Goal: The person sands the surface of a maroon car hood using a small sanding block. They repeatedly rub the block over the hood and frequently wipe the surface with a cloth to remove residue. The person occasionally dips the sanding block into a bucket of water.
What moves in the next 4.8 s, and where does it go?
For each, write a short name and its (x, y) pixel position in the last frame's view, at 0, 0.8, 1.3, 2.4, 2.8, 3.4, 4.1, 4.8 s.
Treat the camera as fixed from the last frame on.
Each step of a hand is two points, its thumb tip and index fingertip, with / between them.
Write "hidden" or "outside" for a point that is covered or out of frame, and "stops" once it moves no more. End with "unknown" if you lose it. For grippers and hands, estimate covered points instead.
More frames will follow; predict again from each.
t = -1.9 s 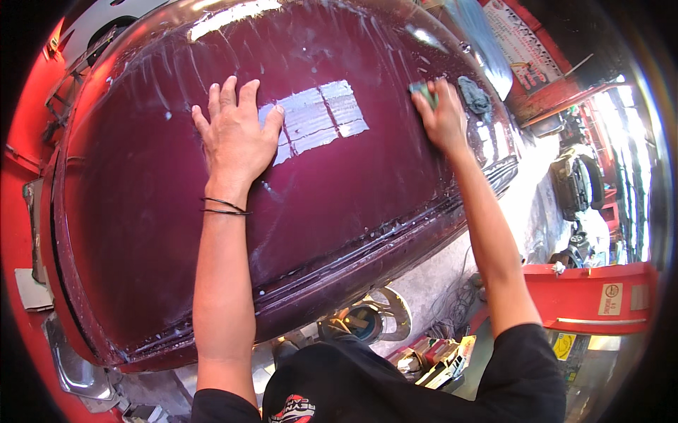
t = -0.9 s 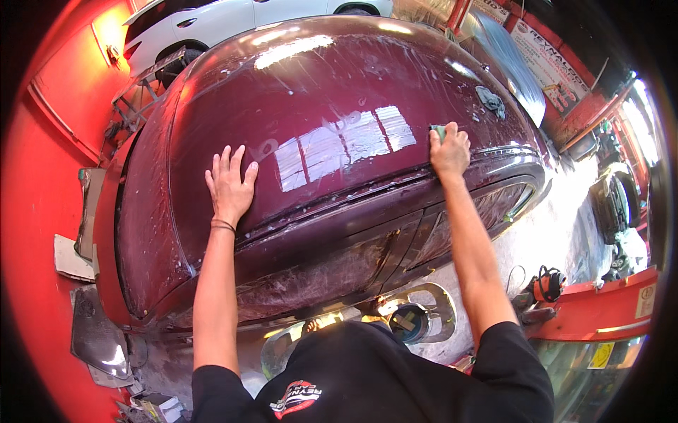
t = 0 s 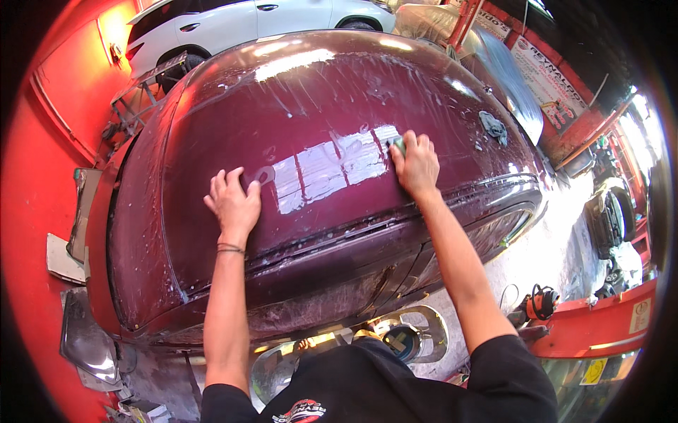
green sanding block wrapped in sandpaper: (398, 147) (430, 137) (419, 158) (413, 123) (431, 110) (416, 96) (386, 63) (367, 54)
left hand: (258, 181)/(243, 166) (315, 135)/(293, 124) (318, 134)/(296, 123) (314, 135)/(291, 122) (313, 137)/(290, 124) (313, 139)/(291, 126) stops
right hand: (392, 149)/(406, 141) (424, 139)/(434, 127) (414, 160)/(421, 145) (409, 129)/(418, 119) (427, 114)/(437, 109) (411, 100)/(420, 94) (381, 66)/(389, 61) (363, 56)/(372, 51)

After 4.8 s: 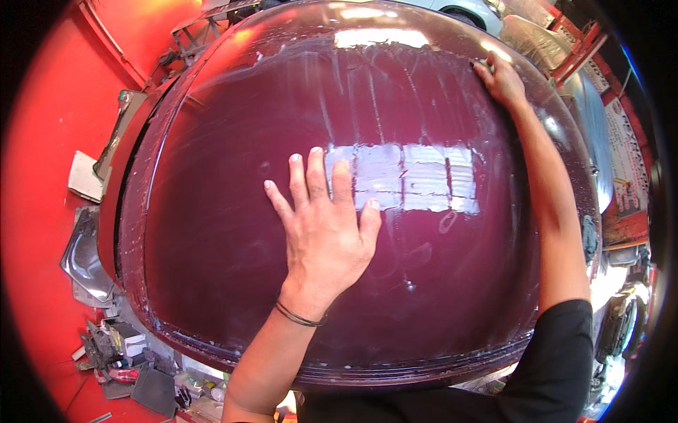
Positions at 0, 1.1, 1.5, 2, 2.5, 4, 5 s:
green sanding block wrapped in sandpaper: (482, 66) (504, 114) (505, 81) (521, 89) (536, 154) (473, 63) (444, 102)
left hand: (366, 205)/(338, 163) (367, 204)/(335, 164) (365, 204)/(336, 163) (363, 207)/(337, 165) (362, 203)/(335, 162) (376, 200)/(342, 160) (381, 198)/(345, 158)
right hand: (476, 65)/(489, 63) (498, 111)/(511, 104) (497, 81)/(510, 78) (512, 87)/(522, 85) (529, 156)/(541, 151) (464, 63)/(478, 59) (433, 102)/(449, 92)

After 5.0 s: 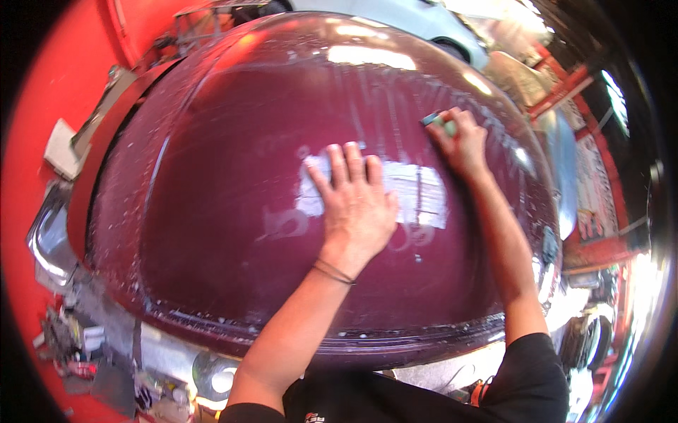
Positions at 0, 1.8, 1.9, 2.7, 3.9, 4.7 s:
green sanding block wrapped in sandpaper: (440, 125) (402, 413) (394, 413) hidden (548, 241) (468, 246)
left hand: (392, 192)/(366, 156) (396, 196)/(390, 156) (397, 194)/(391, 154) (388, 204)/(377, 175) (417, 228)/(406, 185) (421, 235)/(410, 191)
right hand: (431, 124)/(444, 117) (417, 412)/(414, 412) (409, 414)/(406, 415) (331, 371)/(345, 376) (539, 241)/(564, 232) (459, 247)/(483, 234)

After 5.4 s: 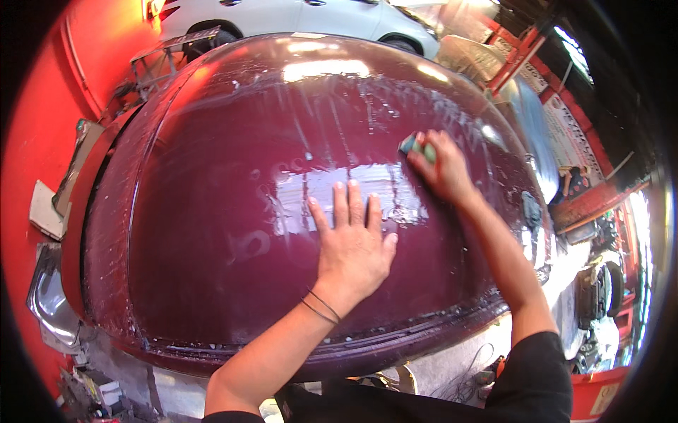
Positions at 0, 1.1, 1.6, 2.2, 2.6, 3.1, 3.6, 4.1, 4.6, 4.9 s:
green sanding block wrapped in sandpaper: (418, 149) (370, 128) (349, 99) (336, 77) (367, 107) (404, 160) (415, 111) (424, 88) (448, 115) (462, 131)
left hand: (392, 236)/(371, 195) (397, 237)/(378, 197) (399, 236)/(379, 195) (401, 236)/(379, 195) (400, 236)/(380, 196) (398, 236)/(376, 196) (394, 239)/(373, 197) (385, 245)/(367, 202) stops
right hand: (413, 157)/(422, 144) (367, 138)/(374, 122) (343, 106)/(352, 95) (326, 82)/(336, 69) (361, 114)/(369, 100) (399, 168)/(406, 149) (408, 116)/(418, 106) (417, 89)/(427, 83) (442, 118)/(450, 111) (456, 135)/(464, 125)

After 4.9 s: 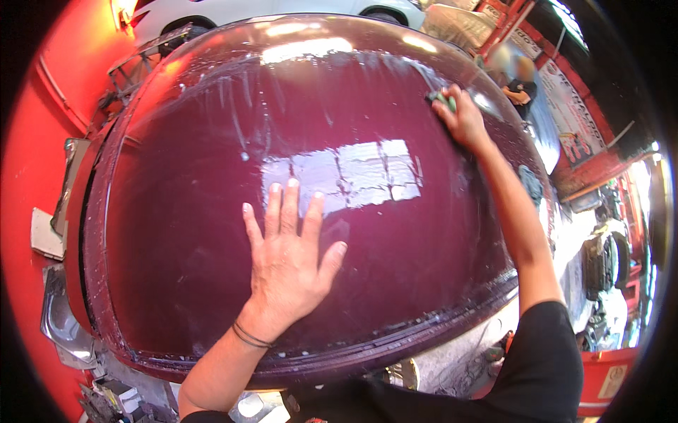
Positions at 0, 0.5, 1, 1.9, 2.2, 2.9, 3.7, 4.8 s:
green sanding block wrapped in sandpaper: (442, 99) (448, 80) (496, 246) (347, 240) (395, 246) (464, 123) (432, 61) (411, 77)
left hand: (336, 247)/(313, 197) (323, 248)/(308, 196) (320, 222)/(300, 178) (184, 296)/(165, 262) (253, 287)/(231, 248) (328, 181)/(296, 147) (333, 194)/(301, 152) (336, 190)/(301, 153)
right hand: (435, 104)/(444, 92) (438, 79)/(450, 75) (492, 244)/(501, 242) (340, 242)/(361, 232) (385, 252)/(404, 238) (457, 123)/(469, 118) (425, 61)/(433, 56) (406, 84)/(416, 76)

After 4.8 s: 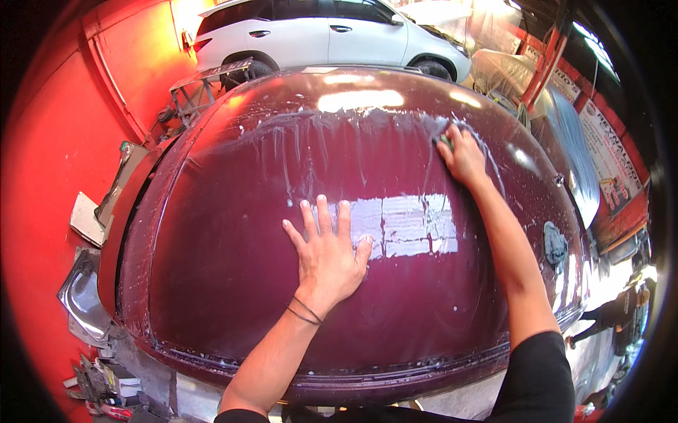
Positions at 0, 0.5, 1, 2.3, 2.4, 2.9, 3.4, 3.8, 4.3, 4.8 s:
green sanding block wrapped in sandpaper: (445, 137) (385, 285) (325, 334) (385, 339) (407, 343) (449, 359) (446, 316) (467, 211) (493, 223) (489, 223)
crumpled blue-grey cloth: (555, 244) (555, 244) (555, 244) (555, 244) (555, 244) (555, 244) (551, 240) (544, 239) (517, 218) (501, 189)
left hand: (365, 241)/(339, 206) (363, 222)/(346, 198) (300, 303)/(344, 294) (363, 348)/(372, 304) (386, 344)/(393, 297) (445, 350)/(473, 326) (443, 326)/(459, 302) (469, 219)/(469, 196) (492, 230)/(496, 211) (485, 232)/(491, 211)
right hand: (440, 144)/(449, 136) (381, 295)/(394, 274) (348, 356)/(299, 342) (375, 363)/(398, 330) (405, 358)/(419, 326) (473, 355)/(440, 348) (532, 253)/(552, 238) (536, 244)/(559, 233) (514, 216)/(520, 208) (495, 192)/(505, 180)

